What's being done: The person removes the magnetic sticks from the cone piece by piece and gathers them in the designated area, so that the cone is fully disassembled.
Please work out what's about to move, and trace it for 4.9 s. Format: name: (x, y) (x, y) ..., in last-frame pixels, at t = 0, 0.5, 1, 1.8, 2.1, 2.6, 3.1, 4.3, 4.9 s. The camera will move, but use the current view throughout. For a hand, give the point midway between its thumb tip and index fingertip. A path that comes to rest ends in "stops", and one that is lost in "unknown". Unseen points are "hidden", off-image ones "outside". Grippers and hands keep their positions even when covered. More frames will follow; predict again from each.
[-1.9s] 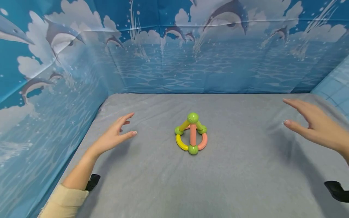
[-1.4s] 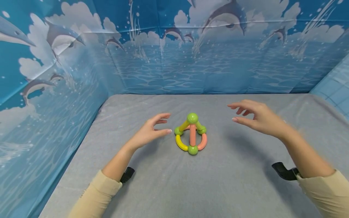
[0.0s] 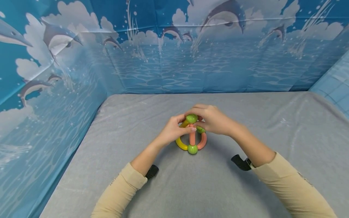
green magnetic ball: (192, 119) (192, 118) (195, 117) (223, 111) (234, 109) (233, 110) stops
right hand: (194, 122) (194, 121) (198, 120) (225, 113) (235, 111) (236, 110) (233, 111) (235, 109) (232, 109)

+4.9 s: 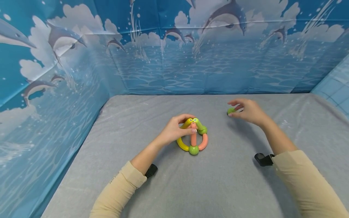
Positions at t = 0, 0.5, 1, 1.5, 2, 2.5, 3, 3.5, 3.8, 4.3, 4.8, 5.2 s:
straight green magnetic stick: (198, 124) (198, 124) (198, 124) (199, 124) (198, 123) (199, 123) (199, 123) (199, 122) (201, 121) (204, 115) (211, 109) (228, 102)
left hand: (201, 124) (189, 126) (187, 131) stops
right hand: (233, 110) (216, 117) (205, 126) (205, 131) (205, 130) (205, 130) (205, 130) (206, 130) (206, 128) (206, 121) (214, 114) (230, 107)

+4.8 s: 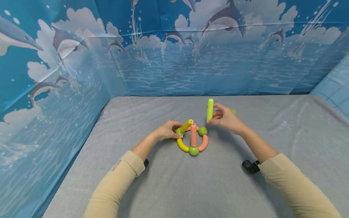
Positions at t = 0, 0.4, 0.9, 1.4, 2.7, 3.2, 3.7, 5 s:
straight green magnetic stick: (210, 110) (227, 103) (243, 104) (248, 111) (241, 113) stops
right hand: (213, 114) (229, 108) (247, 108) (253, 114) (250, 117) (248, 113) (220, 127) (196, 139)

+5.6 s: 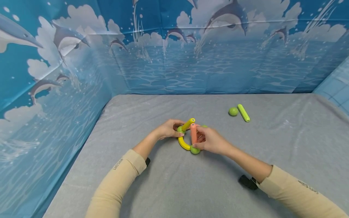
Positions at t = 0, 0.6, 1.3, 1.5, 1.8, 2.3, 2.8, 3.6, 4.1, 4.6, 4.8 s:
straight pink magnetic stick: (194, 135) (197, 132) (213, 123) (219, 120) (228, 118) (243, 113) (254, 109) (253, 109) (248, 112) stops
right hand: (197, 141) (199, 135) (215, 129) (222, 126) (231, 123) (246, 118) (257, 114) stops

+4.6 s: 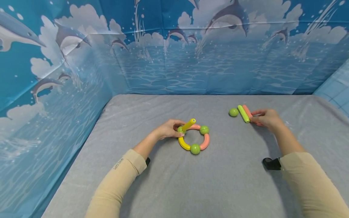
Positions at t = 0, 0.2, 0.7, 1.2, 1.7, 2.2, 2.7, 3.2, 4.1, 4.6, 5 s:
right hand: (256, 117) (257, 116) (250, 112) (222, 117) (198, 126) (191, 128) (190, 127) (189, 121) stops

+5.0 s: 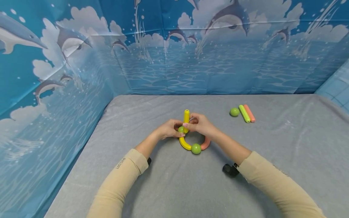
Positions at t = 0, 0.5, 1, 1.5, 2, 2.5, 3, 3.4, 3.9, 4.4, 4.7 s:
straight yellow magnetic stick: (187, 121) (200, 117) (219, 113) (238, 110) (253, 111) (258, 112) (257, 113) (257, 114) stops
right hand: (190, 124) (204, 117) (222, 112) (241, 109) (256, 109) (262, 109) (262, 112) (261, 113) (261, 113) (260, 114) (257, 108)

